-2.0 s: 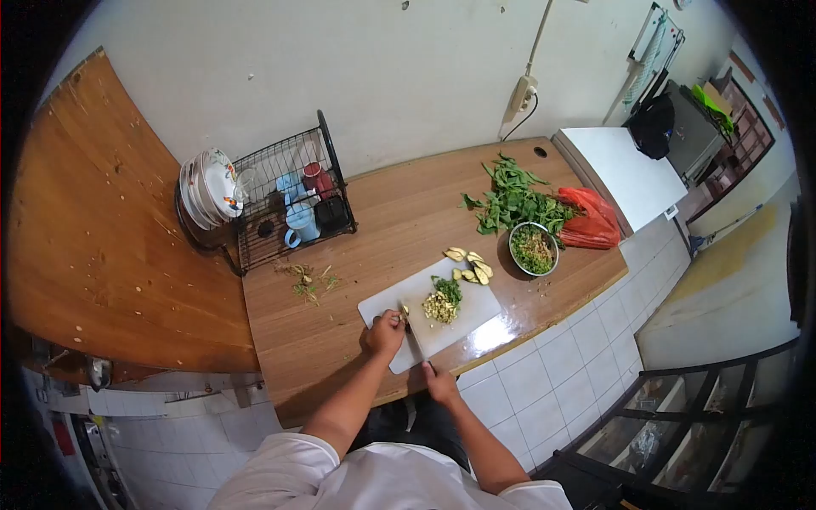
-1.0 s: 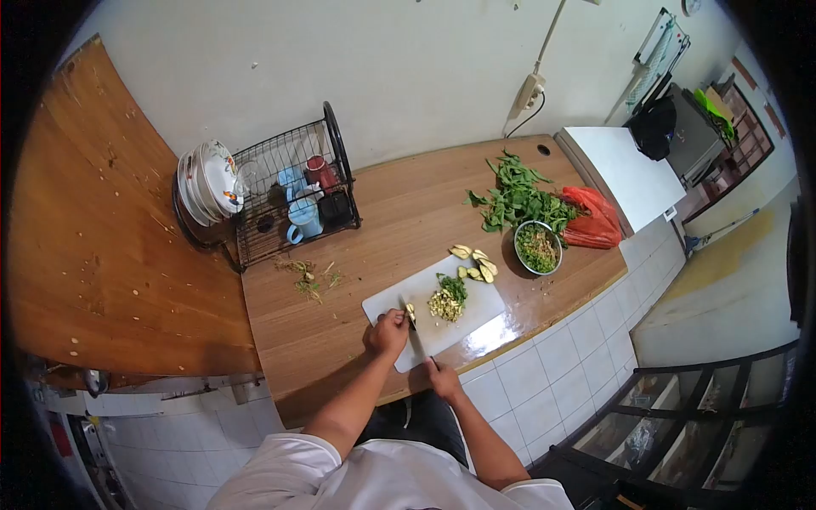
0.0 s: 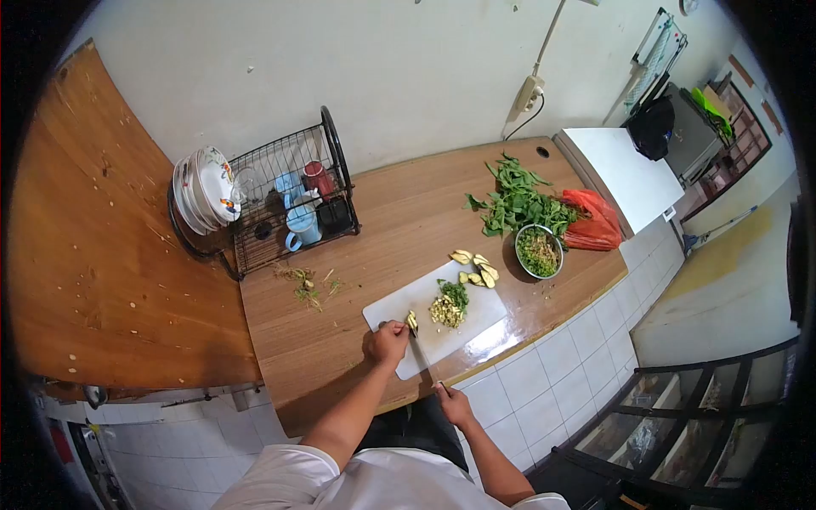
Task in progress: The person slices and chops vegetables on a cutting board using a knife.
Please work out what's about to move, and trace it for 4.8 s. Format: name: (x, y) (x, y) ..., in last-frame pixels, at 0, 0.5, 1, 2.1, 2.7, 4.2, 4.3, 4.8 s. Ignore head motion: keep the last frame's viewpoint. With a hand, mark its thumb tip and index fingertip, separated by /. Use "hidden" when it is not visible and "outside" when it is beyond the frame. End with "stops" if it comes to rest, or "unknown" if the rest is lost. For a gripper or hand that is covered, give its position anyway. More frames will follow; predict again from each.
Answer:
kitchen knife with black handle: (426, 361) (421, 361) (441, 350) (472, 359) (474, 355) (442, 359) (441, 357) (437, 352)
small eggplant slice: (412, 321) (413, 322) (409, 316) (410, 313) (401, 299) stops
left hand: (405, 327)/(401, 327) (407, 328)/(402, 326) (406, 328)/(400, 326) (420, 330)/(418, 326) (406, 324)/(409, 320) (420, 338)/(417, 336) stops
right hand: (437, 384)/(439, 393) (433, 383)/(435, 389) (453, 373)/(459, 379) (489, 387)/(497, 392) (488, 384)/(496, 390) (458, 379)/(458, 387) (459, 377)/(458, 385) (453, 373)/(453, 381)

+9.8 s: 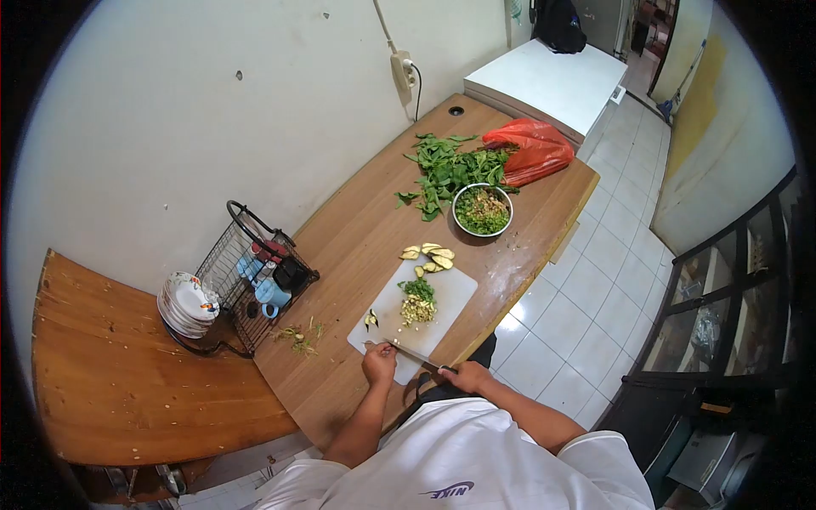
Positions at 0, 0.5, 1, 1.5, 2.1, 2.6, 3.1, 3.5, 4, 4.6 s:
kitchen knife with black handle: (418, 358) (427, 345) (445, 345) (428, 359) (425, 350) (422, 338) (416, 343) (408, 340) (422, 345) (420, 346)
left hand: (394, 348)/(390, 346) (397, 344)/(393, 342) (413, 326)/(395, 310) (388, 324)/(379, 318) (373, 326)/(364, 319) (388, 326)/(385, 320) (391, 333)/(388, 331) stops
right hand: (440, 371)/(451, 374) (446, 364)/(459, 368) (459, 363)/(473, 361) (451, 373)/(465, 373) (453, 365)/(466, 371) (447, 356)/(460, 363) (438, 357)/(451, 363) (427, 356)/(441, 361) (442, 360)/(453, 365) (438, 360)/(451, 366)

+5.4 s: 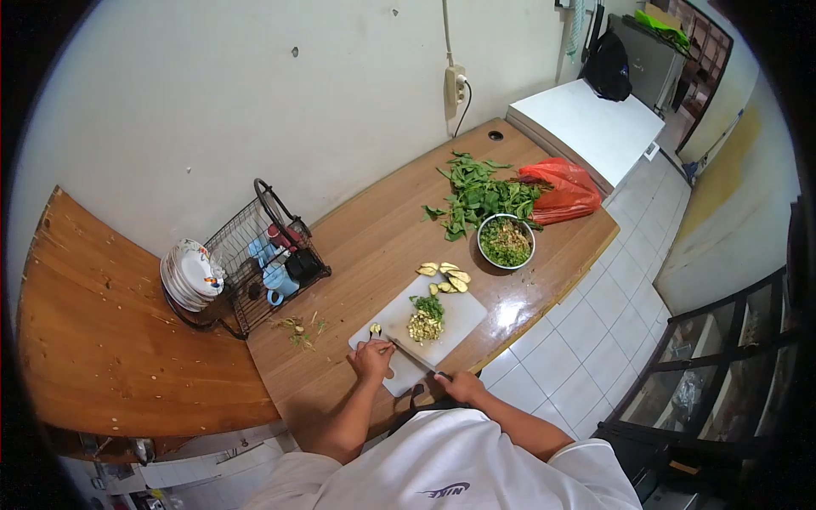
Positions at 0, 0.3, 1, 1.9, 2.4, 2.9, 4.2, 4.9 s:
kitchen knife with black handle: (417, 358) (423, 364) (423, 363) (415, 359) (422, 367) (416, 363) (423, 360) (447, 358)
left hand: (393, 349)/(390, 346) (393, 349)/(389, 346) (393, 351)/(389, 349) (392, 349)/(388, 349) (391, 351)/(389, 350) (391, 350)/(390, 350) (379, 347)/(377, 343) (415, 333)/(405, 327)
right hand: (435, 376)/(449, 384) (441, 383)/(450, 387) (440, 382)/(453, 389) (434, 377)/(448, 386) (441, 385)/(450, 390) (432, 378)/(447, 389) (438, 380)/(450, 384) (460, 380)/(473, 378)

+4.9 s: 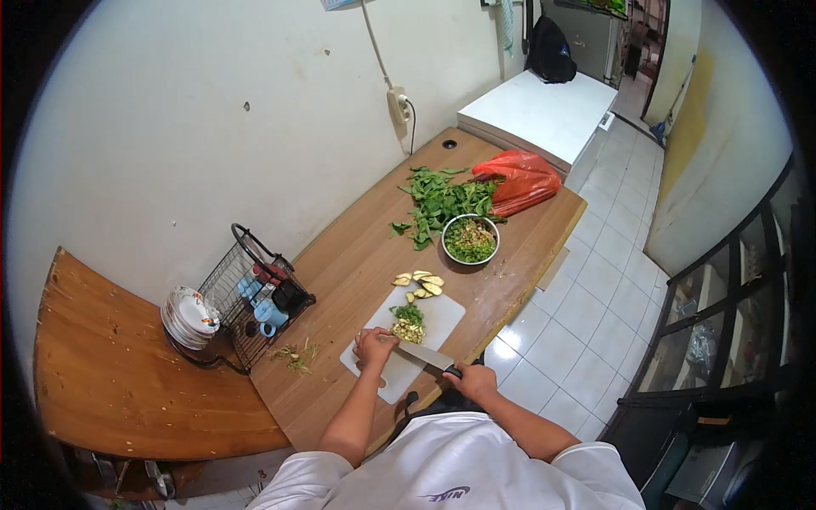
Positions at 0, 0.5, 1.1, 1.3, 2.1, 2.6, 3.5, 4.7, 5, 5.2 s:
kitchen knife with black handle: (428, 357) (432, 365) (411, 367) (411, 367) (409, 374) (412, 376) (409, 376) (408, 379) (401, 369) (399, 370)
left hand: (398, 340)/(387, 336) (366, 347)/(361, 341) (362, 354)/(358, 347) (365, 349)/(361, 344) (382, 357)/(381, 356) stops
right hand: (444, 376)/(459, 373) (453, 387)/(467, 389) (430, 386)/(447, 388) (427, 387)/(444, 392) (421, 390)/(438, 398) (426, 391)/(436, 396) (423, 392)/(439, 401) (421, 396)/(437, 400) (416, 386)/(435, 393) (410, 383)/(428, 391)

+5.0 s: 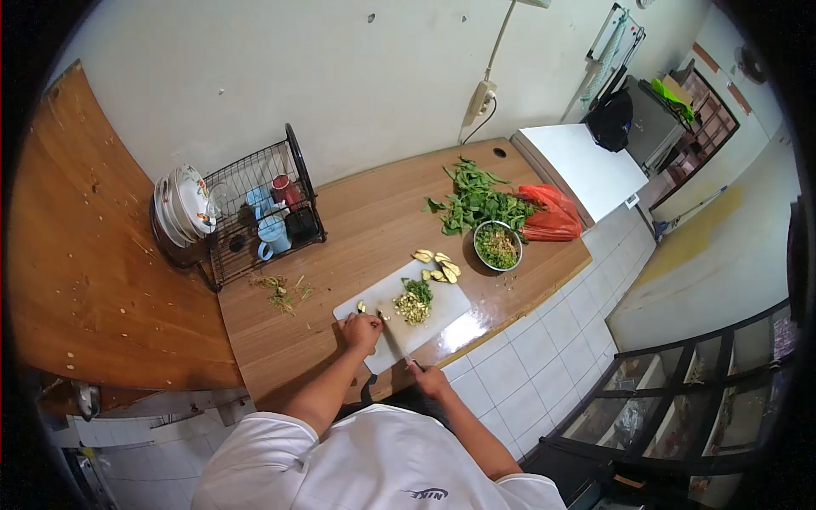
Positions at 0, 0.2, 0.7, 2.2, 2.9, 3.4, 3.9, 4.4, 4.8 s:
kitchen knife with black handle: (396, 342) (400, 343) (397, 340) (413, 369) (401, 336) (407, 357) (401, 349) (400, 343) (402, 341)
left hand: (381, 326)/(379, 325) (380, 324)/(378, 321) (380, 323)/(378, 321) (384, 316)/(380, 301) (358, 359)/(356, 354) (369, 314)/(364, 305) (376, 319)/(374, 314) (376, 322)/(375, 318) (383, 324)/(379, 320)
right hand: (411, 363)/(420, 376) (411, 359)/(418, 372) (410, 358)/(422, 373) (425, 394)/(437, 399) (417, 364)/(421, 372) (425, 385)/(424, 398) (418, 374)/(421, 385) (413, 364)/(419, 371) (417, 359)/(423, 370)

